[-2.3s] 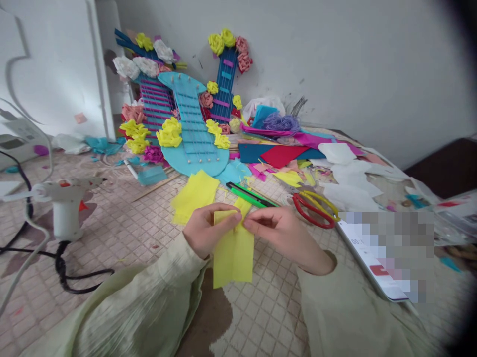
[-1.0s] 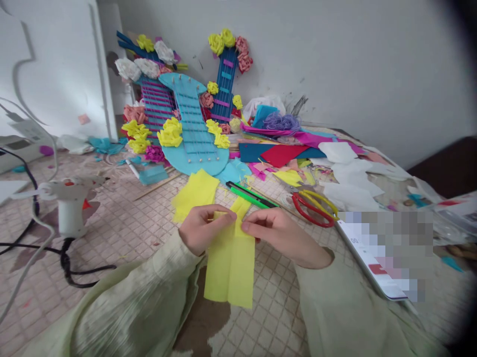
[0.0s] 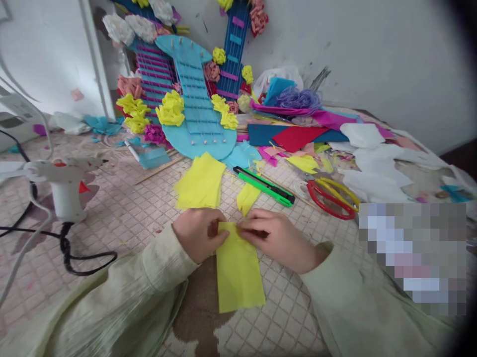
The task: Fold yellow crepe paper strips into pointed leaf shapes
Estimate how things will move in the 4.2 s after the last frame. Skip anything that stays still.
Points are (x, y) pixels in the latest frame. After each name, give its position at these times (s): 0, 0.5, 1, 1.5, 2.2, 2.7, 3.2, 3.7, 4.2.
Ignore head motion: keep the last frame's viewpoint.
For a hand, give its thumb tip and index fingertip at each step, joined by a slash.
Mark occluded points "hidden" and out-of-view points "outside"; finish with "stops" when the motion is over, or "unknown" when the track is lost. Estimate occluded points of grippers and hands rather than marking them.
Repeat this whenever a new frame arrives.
yellow crepe paper strip: (238, 267) (239, 268) (239, 269) (240, 270) (239, 268) (246, 252) (249, 254) (251, 256) (249, 261)
left hand: (227, 232)/(226, 230) (223, 233)/(220, 235) (226, 235)/(231, 237) (228, 237)/(232, 237) (227, 232)/(233, 232) (238, 216)/(240, 217) (243, 225)/(245, 225) (242, 228)/(246, 232) (241, 231)/(246, 231)
right hand: (243, 233)/(236, 233) (243, 234)/(235, 233) (243, 235)/(234, 237) (243, 235)/(232, 234) (246, 231)/(237, 223) (254, 222)/(246, 211) (256, 222)/(249, 219) (256, 222)/(249, 223) (250, 225)/(242, 225)

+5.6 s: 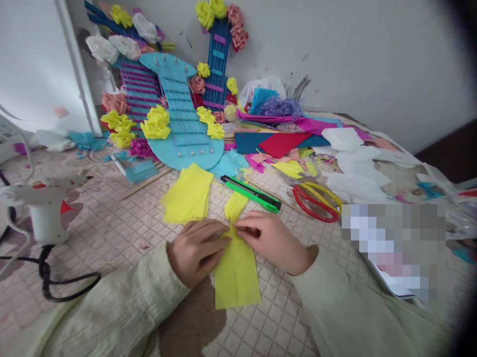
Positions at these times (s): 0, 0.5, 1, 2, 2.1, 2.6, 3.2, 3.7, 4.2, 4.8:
yellow crepe paper strip: (236, 271) (236, 271) (236, 273) (236, 273) (236, 272) (236, 274) (233, 282) (233, 284) stops
left hand: (221, 249)/(234, 244) (222, 251)/(235, 243) (221, 252)/(236, 243) (223, 252)/(236, 246) (222, 252)/(237, 244) (219, 247)/(230, 240) (234, 239)/(229, 251) (235, 242)/(227, 259) (238, 249)/(225, 264) (237, 250)/(227, 263)
right hand: (241, 232)/(231, 230) (242, 233)/(229, 233) (234, 235)/(231, 237) (233, 234)/(226, 233) (235, 231)/(227, 231) (240, 237)/(236, 234) (235, 237)/(236, 246) (234, 238)/(232, 243) stops

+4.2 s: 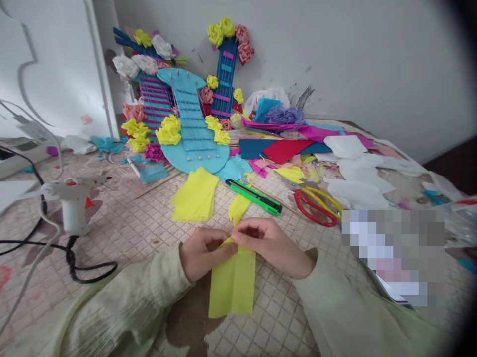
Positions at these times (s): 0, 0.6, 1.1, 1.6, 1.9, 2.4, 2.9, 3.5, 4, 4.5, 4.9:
left hand: (240, 246)/(227, 259) (239, 247)/(229, 259) (239, 248)/(226, 261) (239, 249)/(223, 263) (239, 249)/(222, 263) (237, 242)/(230, 255) (241, 251)/(232, 263) (237, 243)/(228, 262) (236, 238)/(233, 252) (232, 236)/(229, 245) (230, 234)/(227, 242)
right hand: (234, 237)/(231, 239) (234, 235)/(232, 240) (234, 237)/(233, 240) (232, 242)/(230, 242) (232, 240)/(230, 242) (239, 227)/(234, 234) (232, 241)/(230, 240) (235, 234)/(233, 237) stops

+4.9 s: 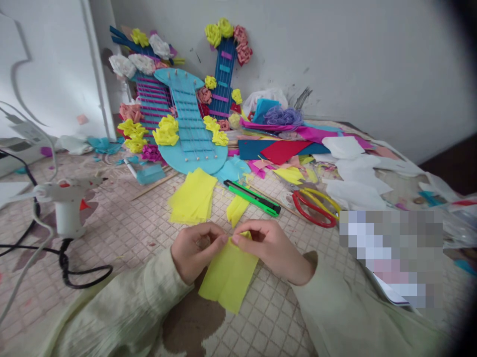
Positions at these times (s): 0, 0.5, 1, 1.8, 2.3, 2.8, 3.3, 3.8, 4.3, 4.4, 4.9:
yellow crepe paper strip: (230, 273) (229, 263) (231, 253) (234, 268) (237, 264) (234, 266) (234, 268) (234, 267) (234, 270) stops
left hand: (228, 236)/(225, 244) (227, 235)/(226, 238) (230, 246)/(227, 249) (226, 243)/(225, 243) (226, 250)/(235, 243) (225, 251)/(232, 240) (222, 253)/(234, 234) (224, 250)/(230, 228) (217, 252)/(235, 242) (217, 253)/(235, 241) (218, 259)/(236, 249)
right hand: (234, 239)/(232, 241) (238, 231)/(237, 233) (240, 233)/(239, 234) (239, 231)/(239, 234) (243, 229)/(241, 233) (242, 240)/(236, 245) (238, 243)/(235, 250) (238, 244)/(234, 251) (238, 243)/(235, 251) (238, 245)/(236, 253) (242, 246)/(238, 257)

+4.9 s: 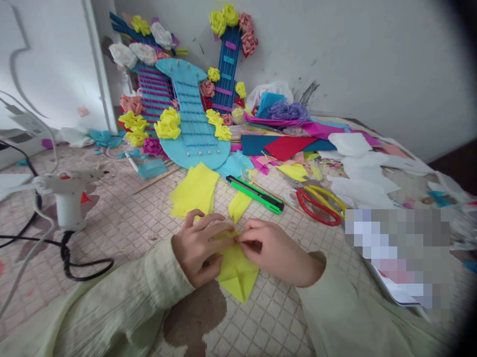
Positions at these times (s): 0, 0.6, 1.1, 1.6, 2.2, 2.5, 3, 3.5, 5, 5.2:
yellow crepe paper strip: (237, 267) (237, 266) (237, 266) (238, 264) (236, 261) (237, 267) (232, 262) (226, 258) (230, 259) (232, 258)
left hand: (220, 255)/(238, 245) (220, 259)/(238, 245) (222, 269)/(238, 246) (223, 265)/(237, 247) (221, 240)/(222, 228) (218, 238)/(226, 223) (221, 227)/(226, 213) (239, 238)/(234, 240) (233, 236)/(231, 234) (223, 226)/(222, 226)
right hand: (244, 242)/(240, 253) (241, 242)/(236, 244) (247, 248)/(248, 253) (252, 243)/(259, 257) (240, 231)/(241, 234) (241, 230)/(240, 233) (239, 236)/(239, 239) (235, 233)/(234, 234) (241, 227)/(237, 233) (240, 228)/(239, 234)

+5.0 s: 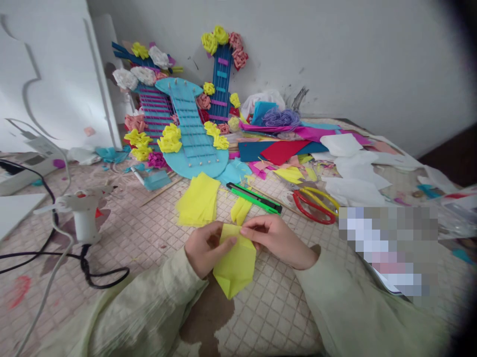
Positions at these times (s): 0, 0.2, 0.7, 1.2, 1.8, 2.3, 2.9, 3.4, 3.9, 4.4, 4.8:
left hand: (236, 239)/(235, 238) (226, 231)/(226, 231) (227, 235)/(232, 235) (233, 244)/(238, 244) (229, 251)/(238, 243) stops

